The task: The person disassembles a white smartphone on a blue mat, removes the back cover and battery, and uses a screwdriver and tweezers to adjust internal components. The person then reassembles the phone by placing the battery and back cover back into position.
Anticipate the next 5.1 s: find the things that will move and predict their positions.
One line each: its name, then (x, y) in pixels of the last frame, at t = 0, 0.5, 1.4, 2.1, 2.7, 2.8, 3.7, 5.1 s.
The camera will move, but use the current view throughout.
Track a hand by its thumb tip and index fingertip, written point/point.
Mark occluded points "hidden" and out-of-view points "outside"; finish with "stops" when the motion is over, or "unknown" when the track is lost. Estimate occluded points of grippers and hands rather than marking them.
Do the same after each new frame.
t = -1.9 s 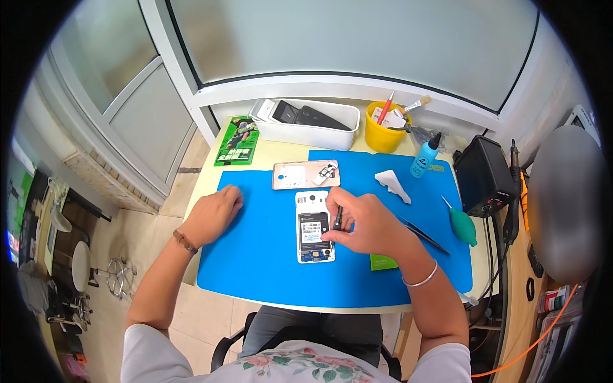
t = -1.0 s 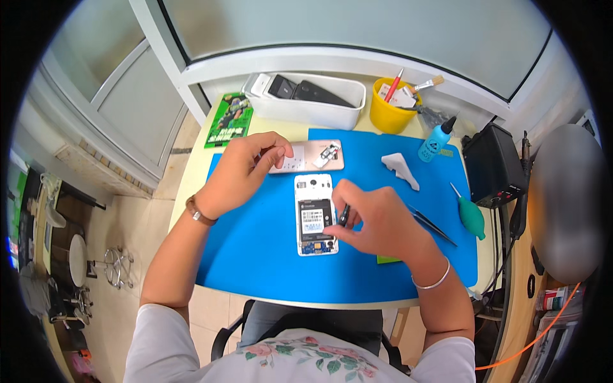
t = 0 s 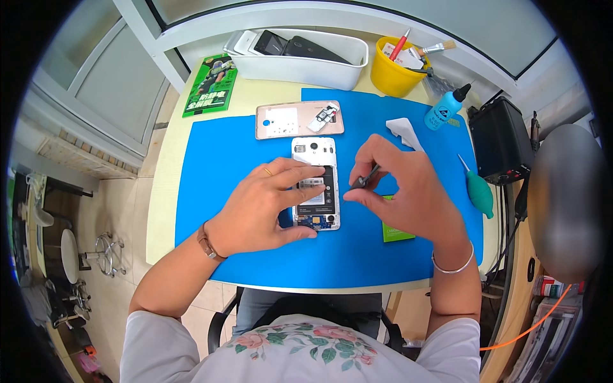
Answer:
red-capped screwdriver: (365, 179) (362, 167) (356, 172) (349, 178) (357, 165) (354, 169) (357, 167) (361, 163)
left hand: (310, 237)/(322, 194) (310, 231)/(321, 193) (310, 231)/(320, 193) (311, 230)/(321, 192) (308, 232)/(318, 160) (308, 233)/(318, 162) (310, 230)/(319, 172) (311, 227)/(319, 177)
right hand: (345, 201)/(362, 178) (343, 181)/(365, 165) (340, 187)/(360, 171) (330, 187)/(351, 178) (338, 177)/(349, 152) (334, 181)/(348, 159) (341, 182)/(360, 166) (345, 183)/(360, 164)

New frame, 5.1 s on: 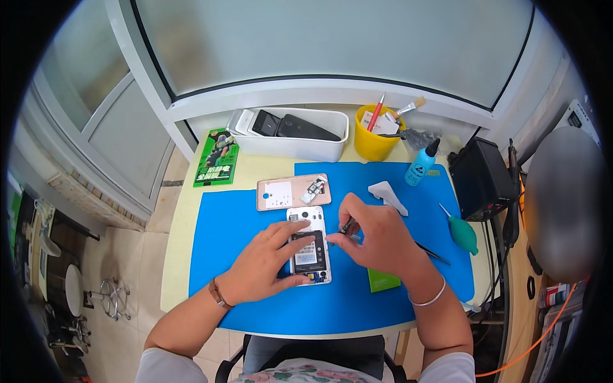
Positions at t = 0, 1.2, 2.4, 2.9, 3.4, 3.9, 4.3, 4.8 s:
red-capped screwdriver: (347, 227) (352, 230) (346, 228) (361, 206) (379, 196) (364, 218) (347, 218) (347, 218)
left hand: (308, 283)/(313, 241) (308, 284)/(314, 241) (303, 260)/(305, 253) (287, 217)/(287, 216) (292, 209)/(288, 203) (318, 254)/(323, 211) (308, 239)/(314, 207) (306, 237)/(314, 213)
right hand: (335, 245)/(346, 228) (335, 245)/(336, 226) (326, 240)/(346, 213) (337, 208)/(359, 188) (362, 195)/(375, 170) (358, 216)/(357, 195) (341, 260)/(334, 250) (336, 260)/(332, 261)

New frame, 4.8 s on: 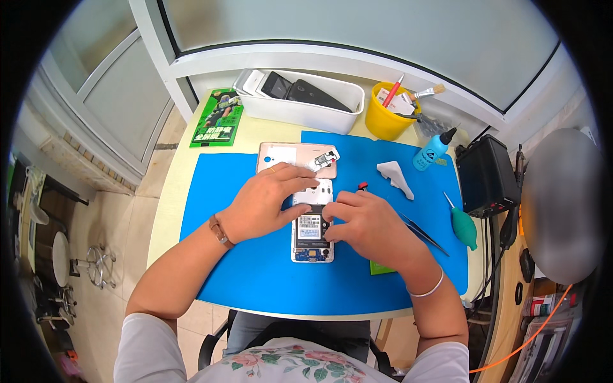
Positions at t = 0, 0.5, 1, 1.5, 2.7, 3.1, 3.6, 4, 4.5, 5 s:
white plastic inner phone frame: (316, 192) (320, 194) (326, 197) (330, 198) (331, 194) (331, 190) (331, 198) (339, 213) (330, 208) (320, 209)
left hand: (306, 209)/(317, 185) (303, 225)/(316, 199) (287, 257)/(314, 215) (285, 259)/(314, 222) (294, 250)/(319, 202) (307, 252)/(323, 190) (300, 247)/(325, 202) (295, 243)/(322, 204) (301, 221)/(320, 201) (294, 216)/(297, 212)
right hand: (335, 237)/(332, 238) (330, 246)/(321, 246) (319, 245)/(319, 240) (324, 240)/(318, 233) (340, 230)/(331, 230) (333, 223)/(325, 216) (330, 239)/(325, 227) (345, 233)/(338, 216) (334, 219)/(330, 203) (320, 227)/(323, 214)

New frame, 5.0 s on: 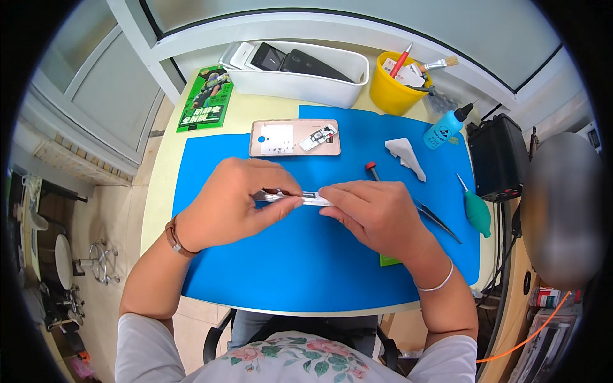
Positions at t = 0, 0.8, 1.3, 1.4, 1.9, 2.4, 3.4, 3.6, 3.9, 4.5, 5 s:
white smartphone body: (312, 200) (309, 224) (314, 231) (315, 227) (321, 228) (306, 227) (313, 224) (316, 207) (319, 199) (336, 209) (337, 216)
white plastic inner phone frame: (323, 196) (330, 225) (324, 227) (324, 224) (324, 207) (337, 200) (349, 185) (311, 161) stops
left hand: (293, 203)/(296, 199) (301, 212)/(294, 205) (309, 227)/(301, 217) (308, 225)/(303, 213) (305, 231)/(314, 199) (287, 238)/(304, 188) (292, 241)/(300, 240) (287, 237)/(297, 245) (295, 240)/(309, 247) (313, 217)/(318, 196) (314, 220)/(331, 212)
right hand: (322, 214)/(326, 199) (314, 233)/(312, 226) (324, 236)/(325, 233) (325, 233)/(325, 231) (327, 209)/(324, 212) (334, 193)/(333, 194) (368, 166)/(357, 169) (363, 168)/(353, 181) (370, 177)/(354, 165) (369, 175)/(360, 157) (348, 210)/(356, 164)

